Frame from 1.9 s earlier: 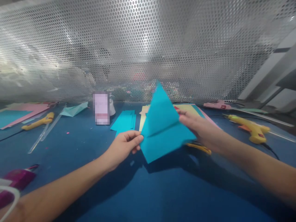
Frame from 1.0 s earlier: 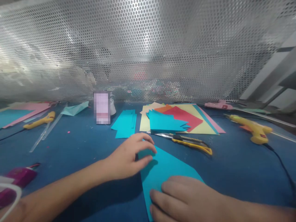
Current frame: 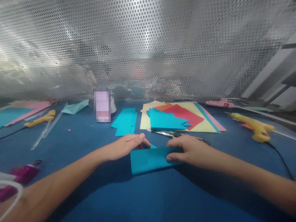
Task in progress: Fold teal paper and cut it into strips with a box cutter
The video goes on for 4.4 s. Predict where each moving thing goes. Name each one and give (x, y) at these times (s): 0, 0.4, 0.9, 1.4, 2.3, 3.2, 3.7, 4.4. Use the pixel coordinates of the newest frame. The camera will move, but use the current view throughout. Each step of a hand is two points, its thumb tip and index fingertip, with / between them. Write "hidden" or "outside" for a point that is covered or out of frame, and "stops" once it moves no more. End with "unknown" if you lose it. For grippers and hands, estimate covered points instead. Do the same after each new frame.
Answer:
left hand: (147, 136)/(152, 147) (146, 158)/(151, 144) (147, 160)/(153, 154) (150, 166)/(147, 162) (146, 166)/(146, 163) (144, 165)/(145, 165) (143, 164)/(144, 165) (142, 162)/(144, 164)
right hand: (167, 156)/(174, 158) (166, 153)/(161, 141) (172, 157)/(160, 138) (171, 157)/(160, 140) (170, 157)/(159, 144) (169, 171)/(150, 171) (171, 174)/(149, 170) (170, 175)/(148, 171)

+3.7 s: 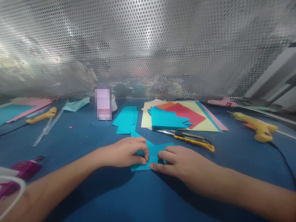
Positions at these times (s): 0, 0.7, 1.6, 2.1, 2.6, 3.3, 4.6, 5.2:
teal paper sheet: (154, 155) (153, 155) (152, 155) (151, 155) (152, 155) (148, 157) (151, 153) (149, 152)
yellow box cutter: (190, 138) (190, 138) (190, 138) (190, 138) (190, 138) (190, 138) (190, 138) (180, 136)
left hand: (145, 162)/(146, 163) (144, 160)/(146, 162) (142, 171)/(143, 165) (137, 173)/(139, 165) (140, 176)/(138, 176) (139, 178)/(152, 149) (148, 169)/(148, 162) (146, 166)/(159, 160)
right hand: (173, 172)/(150, 168) (172, 173)/(150, 169) (174, 174)/(149, 168) (173, 178)/(146, 169) (177, 183)/(155, 175) (176, 168)/(158, 163) (173, 170)/(157, 163) (189, 139)/(185, 142)

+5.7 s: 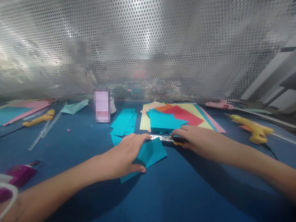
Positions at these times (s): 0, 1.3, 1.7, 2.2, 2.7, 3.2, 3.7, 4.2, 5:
teal paper sheet: (148, 155) (148, 158) (148, 159) (147, 159) (145, 160) (143, 161) (141, 161) (139, 161) (136, 164)
yellow box cutter: (176, 141) (177, 151) (176, 151) (176, 153) (173, 158) (171, 160) (175, 154) (166, 164) (157, 163)
left hand: (144, 172)/(152, 140) (146, 171)/(154, 154) (145, 171)/(155, 153) (145, 172)/(155, 153) (138, 177)/(154, 154) (132, 184)/(154, 155) (133, 181)/(148, 149) (125, 180)/(126, 169) (119, 183)/(129, 166)
right hand: (185, 144)/(178, 141) (183, 151)/(171, 153) (185, 152)/(173, 156) (185, 155)/(173, 159) (184, 159)/(169, 163) (181, 160)/(167, 166) (185, 156)/(172, 159) (172, 168)/(160, 169) (165, 163)/(150, 166)

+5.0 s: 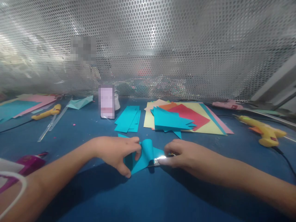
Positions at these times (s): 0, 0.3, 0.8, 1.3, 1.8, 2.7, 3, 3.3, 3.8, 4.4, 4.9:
teal paper sheet: (142, 159) (140, 160) (139, 162) (135, 165) (134, 166) (145, 158) (144, 158) (148, 160) (152, 164) (151, 150) (158, 150)
yellow box cutter: (166, 160) (164, 160) (163, 162) (159, 163) (157, 166) (209, 145) (186, 138) (220, 148) stops
teal paper strip: hidden hidden hidden hidden hidden (156, 153) (156, 150) (160, 149) (156, 148) (127, 123) (127, 120)
left hand: (126, 177)/(136, 161) (124, 183)/(135, 160) (131, 168)/(135, 163) (128, 161)/(135, 164) (128, 161)/(132, 163) (137, 169)/(152, 144) (139, 163)/(147, 147) (153, 150)/(151, 149) (158, 144)/(153, 151) (123, 117)/(126, 112) (162, 170)/(160, 122)
right hand: (173, 160)/(157, 162) (172, 159)/(155, 163) (170, 162)/(153, 166) (167, 163)/(151, 167) (165, 166)/(150, 172) (211, 143)/(207, 145) (191, 140)/(185, 141) (173, 155)/(168, 151) (170, 159)/(165, 145) (174, 151)/(166, 144) (174, 150)/(168, 142)

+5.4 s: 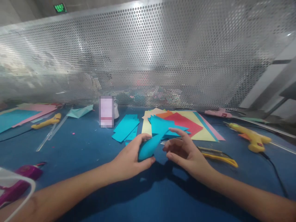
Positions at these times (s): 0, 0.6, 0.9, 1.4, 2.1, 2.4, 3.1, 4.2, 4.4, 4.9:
teal paper sheet: (154, 141) (145, 153) (147, 164) (150, 179) (153, 174) (155, 177) (147, 170) (148, 151) stops
left hand: (155, 161)/(153, 138) (134, 132)/(156, 140) (136, 132)/(158, 140) (152, 145)/(167, 154) (150, 151)/(159, 145) (148, 159)/(155, 148) (142, 154)/(145, 144) (139, 155)/(141, 138) (140, 155)/(141, 139) (141, 160)/(144, 141)
right hand: (168, 153)/(169, 132) (165, 178)/(161, 151) (166, 183)/(158, 156) (160, 176)/(154, 144) (165, 163)/(164, 162) (169, 171)/(160, 169) (168, 169)/(155, 170) (171, 154)/(160, 156) (172, 154)/(159, 157) (165, 156)/(164, 159)

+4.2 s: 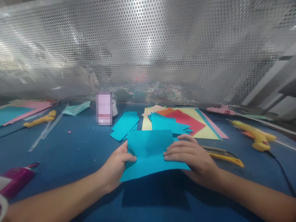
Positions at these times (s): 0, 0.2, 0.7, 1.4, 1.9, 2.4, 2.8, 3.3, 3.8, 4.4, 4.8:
teal paper sheet: (151, 154) (151, 155) (152, 157) (159, 174) (159, 195) (155, 200) (159, 186) (159, 187) (162, 186) (164, 193) (162, 197)
left hand: (142, 160)/(143, 139) (142, 159)/(142, 140) (143, 165)/(146, 142) (150, 175)/(152, 162) (160, 185)/(160, 160) (156, 180)/(153, 166) (157, 170)/(154, 158) (155, 168)/(147, 157) (160, 176)/(151, 158) (157, 170)/(148, 161) (148, 157)/(139, 159)
right hand: (178, 157)/(165, 161) (179, 157)/(165, 161) (171, 161)/(170, 164) (171, 149)/(173, 149) (160, 160)/(167, 153) (155, 188)/(147, 168) (156, 181)/(152, 171) (155, 181)/(152, 168) (156, 171)/(153, 171) (157, 164)/(154, 166) (154, 170)/(150, 172)

